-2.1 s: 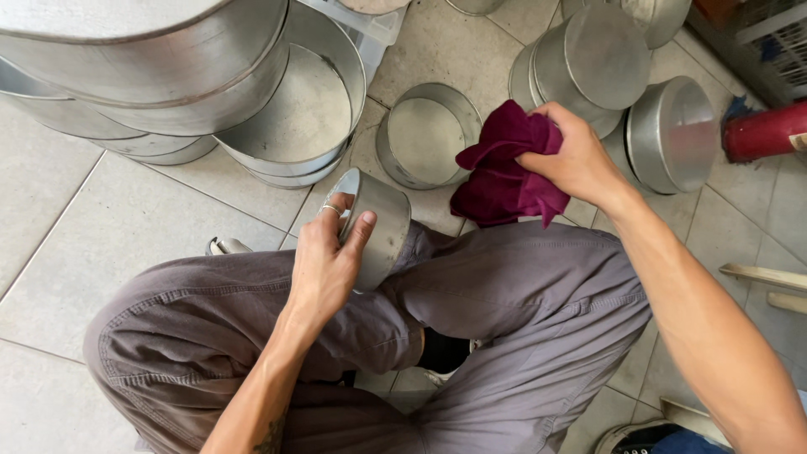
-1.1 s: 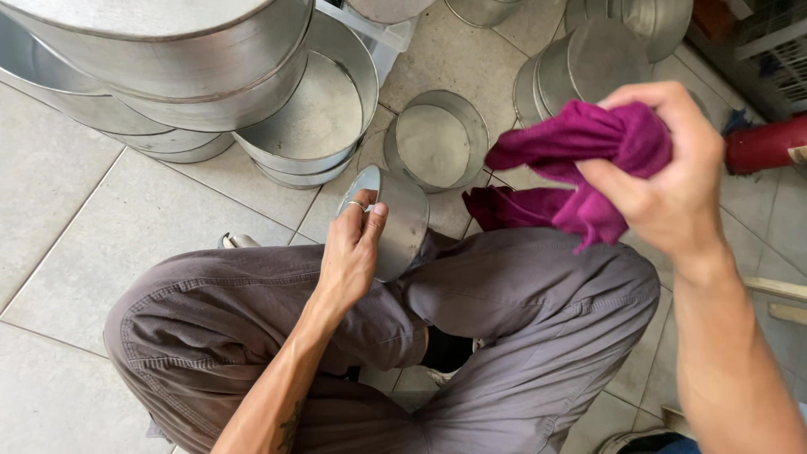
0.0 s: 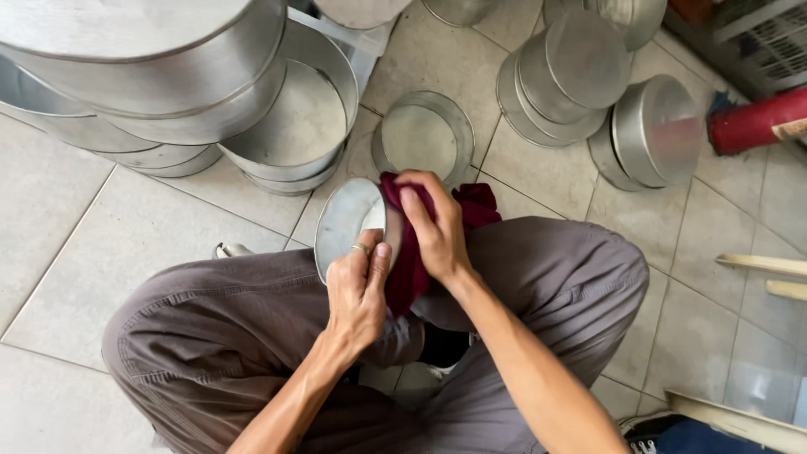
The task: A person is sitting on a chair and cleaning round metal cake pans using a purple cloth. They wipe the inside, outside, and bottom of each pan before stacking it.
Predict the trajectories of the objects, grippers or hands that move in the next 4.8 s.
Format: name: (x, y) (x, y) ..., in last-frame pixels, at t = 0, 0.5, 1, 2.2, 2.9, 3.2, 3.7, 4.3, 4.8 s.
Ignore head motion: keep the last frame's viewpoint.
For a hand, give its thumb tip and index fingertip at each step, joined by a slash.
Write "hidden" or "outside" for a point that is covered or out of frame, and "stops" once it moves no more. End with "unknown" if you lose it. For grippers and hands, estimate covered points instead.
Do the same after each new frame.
small round metal cake pan: (362, 233) (371, 232) (405, 244) (429, 275) (384, 233) (411, 275) (392, 267) (388, 261) (369, 254)
purple cloth: (411, 240) (422, 235) (453, 202) (453, 210) (426, 253) (446, 214) (466, 263) (430, 247) (422, 262)
left hand: (384, 253)/(392, 252) (398, 268)/(401, 269) (424, 321)/(413, 310) (424, 281)/(407, 305) (372, 264)/(374, 285) (382, 266)/(386, 279) (367, 255)/(375, 270) (363, 269)/(368, 289) (323, 242)/(339, 255)
right hand: (410, 198)/(397, 188) (411, 173)/(387, 162) (467, 191)/(421, 141) (440, 207)/(430, 192) (391, 291)/(401, 244) (446, 200)/(433, 184) (467, 305)/(451, 260) (422, 214)/(405, 195) (419, 262)/(405, 238)

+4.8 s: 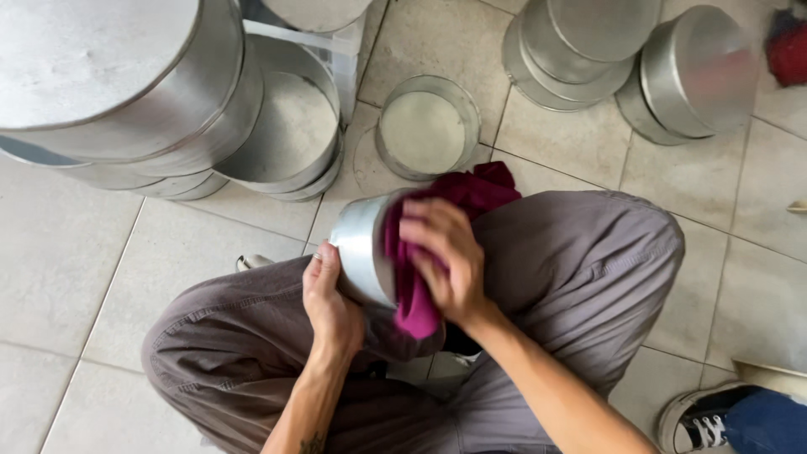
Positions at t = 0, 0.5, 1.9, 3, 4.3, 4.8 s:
small round metal cake pan: (376, 252) (378, 248) (404, 281) (395, 269) (403, 277) (431, 352)
purple cloth: (419, 259) (450, 225) (483, 258) (439, 211) (462, 199) (462, 299)
left hand: (328, 247)/(346, 256) (319, 261)/(336, 258) (399, 277)/(408, 278) (327, 272)/(359, 274) (331, 309)/(361, 282) (436, 338)/(429, 303)
right hand: (414, 259)/(400, 236) (434, 206)/(421, 183) (557, 238)/(528, 211) (443, 188)/(425, 176) (473, 235)/(442, 242) (416, 380)/(393, 357)

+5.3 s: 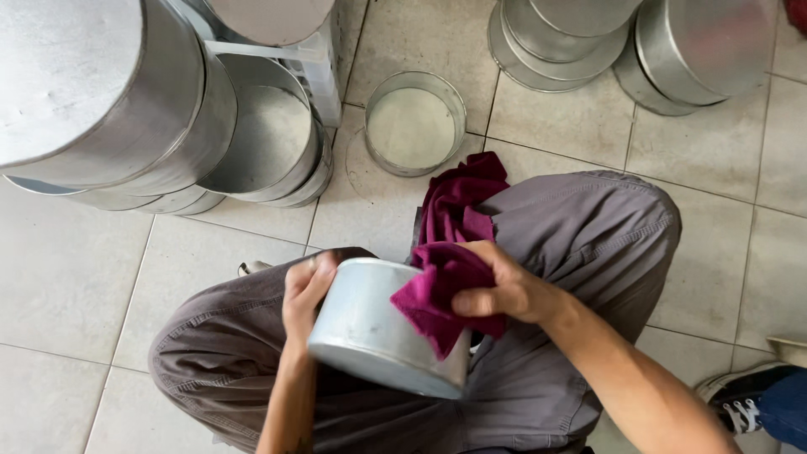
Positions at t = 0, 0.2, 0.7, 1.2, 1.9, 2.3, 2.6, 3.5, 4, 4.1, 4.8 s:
small round metal cake pan: (388, 328) (388, 257) (394, 266) (397, 255) (396, 269) (393, 261) (387, 273) (396, 266) (390, 265) (386, 255) (405, 277)
purple cloth: (450, 277) (442, 290) (417, 242) (448, 223) (440, 229) (446, 233) (449, 202) (445, 222) (445, 233) (449, 242) (451, 206)
left hand: (342, 268)/(333, 294) (310, 240)/(353, 228) (361, 263)/(370, 213) (390, 277)/(371, 216) (370, 261)/(369, 220) (369, 259)/(368, 221) (386, 278)/(364, 226) (413, 284)/(384, 230) (391, 268)/(354, 207) (398, 310)/(338, 226) (415, 262)/(401, 225)
right hand: (453, 323)/(434, 302) (421, 351)/(410, 291) (402, 275)/(409, 212) (383, 288)/(370, 269) (415, 301)/(381, 268) (386, 309)/(373, 304) (404, 263)/(405, 273) (425, 322)/(426, 318) (413, 317)/(397, 302) (399, 299)/(387, 292) (422, 283)/(425, 284)

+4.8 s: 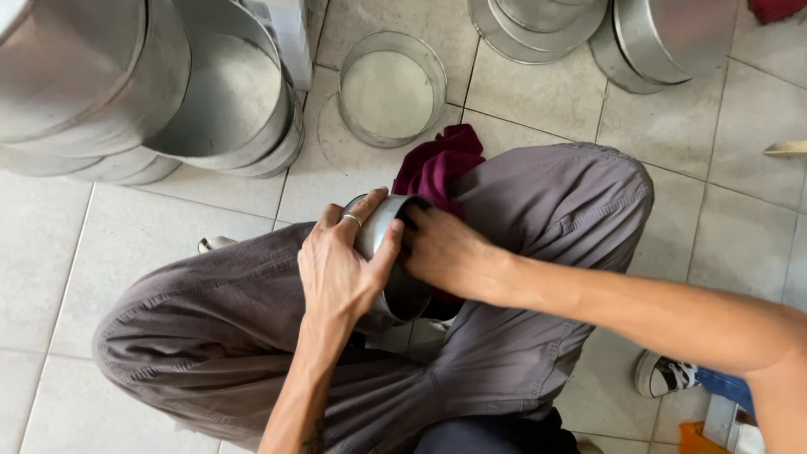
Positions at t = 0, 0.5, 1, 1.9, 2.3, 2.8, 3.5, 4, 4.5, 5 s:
small round metal cake pan: (391, 250) (395, 251) (394, 245) (386, 240) (390, 236) (370, 255) (358, 281) (323, 232) (320, 230) (296, 228)
purple cloth: (436, 177) (441, 180) (444, 208) (407, 228) (439, 171) (416, 214) (394, 202) (404, 214) (397, 211) (411, 218)
left hand: (402, 234)/(386, 195) (390, 233)/(378, 195) (392, 234)/(380, 197) (377, 227)/(359, 183) (404, 235)/(374, 189) (348, 229)/(338, 197) (367, 256)/(327, 216) (342, 284)/(300, 237) (334, 288)/(284, 247) (254, 257)/(220, 204)
right hand: (406, 257)/(408, 258) (422, 276)/(424, 289) (411, 310)/(412, 299) (379, 241)/(374, 210) (417, 245)/(410, 246) (410, 228)/(400, 192) (374, 224)/(359, 218) (342, 249)/(342, 225) (333, 222)/(345, 199) (383, 205)/(393, 185)

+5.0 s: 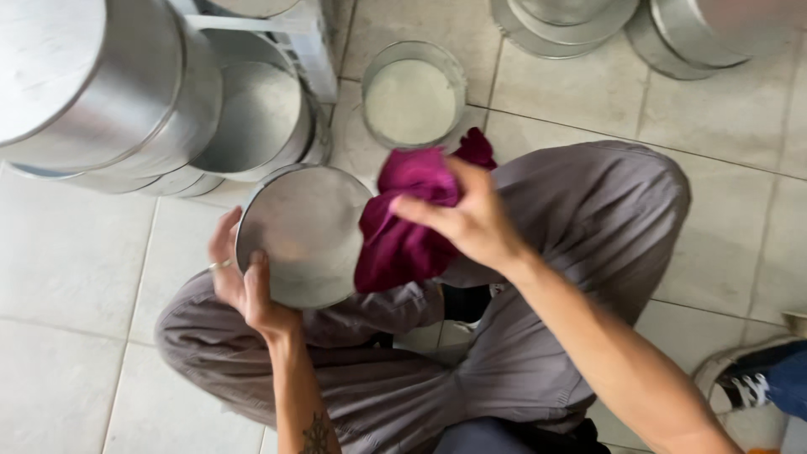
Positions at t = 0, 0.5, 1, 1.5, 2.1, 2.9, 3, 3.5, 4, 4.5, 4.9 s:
small round metal cake pan: (306, 236) (372, 228) (384, 226) (386, 230) (387, 230) (380, 230) (381, 230) (380, 236) (366, 243) (376, 282) (367, 235)
purple cloth: (410, 224) (357, 234) (379, 248) (379, 258) (435, 215) (446, 176) (447, 178) (439, 182) (411, 255) (405, 210) (373, 229)
left hand: (267, 263)/(239, 215) (304, 249)/(313, 199) (345, 264)/(335, 199) (322, 250)/(334, 203) (333, 237)/(344, 196) (385, 229)/(356, 195) (382, 231)/(357, 197) (388, 254)/(358, 210) (343, 220)/(331, 193) (371, 282)/(365, 273) (363, 270)/(353, 229)
right hand: (381, 213)/(394, 193) (354, 288)/(335, 243) (350, 240)/(346, 232) (351, 250)/(351, 255) (367, 269)/(350, 269) (407, 232)/(410, 238) (403, 264)/(398, 263) (395, 289)/(417, 284) (397, 325)/(391, 312) (407, 244)/(389, 243) (367, 317)/(365, 275)

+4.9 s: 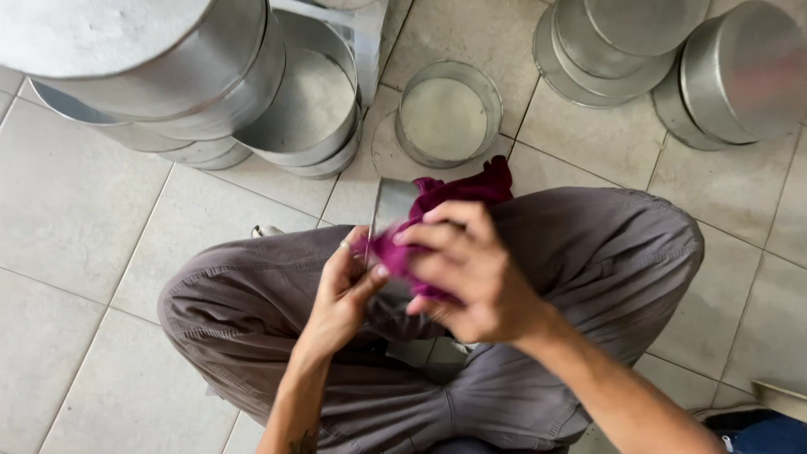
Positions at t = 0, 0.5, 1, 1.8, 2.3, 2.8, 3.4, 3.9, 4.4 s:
small round metal cake pan: (401, 240) (393, 232) (416, 268) (444, 271) (421, 250) (420, 248) (428, 267) (411, 254) (358, 238)
purple cloth: (422, 233) (416, 226) (417, 224) (436, 200) (441, 231) (411, 237) (440, 189) (425, 215) (478, 235)
left hand: (392, 272)/(388, 232) (405, 286)/(397, 275) (421, 284)/(420, 276) (424, 337)/(427, 326) (414, 267)/(421, 236) (398, 281)/(398, 269) (425, 267)/(421, 269) (388, 264)/(392, 265) (335, 253)/(338, 263)
right hand: (405, 319)/(405, 278) (397, 286)/(385, 270) (413, 282)/(404, 264) (461, 204)/(443, 192) (453, 294)/(446, 269) (409, 290)/(382, 272) (464, 179)/(476, 210) (433, 253)/(428, 177) (500, 236)/(470, 217)

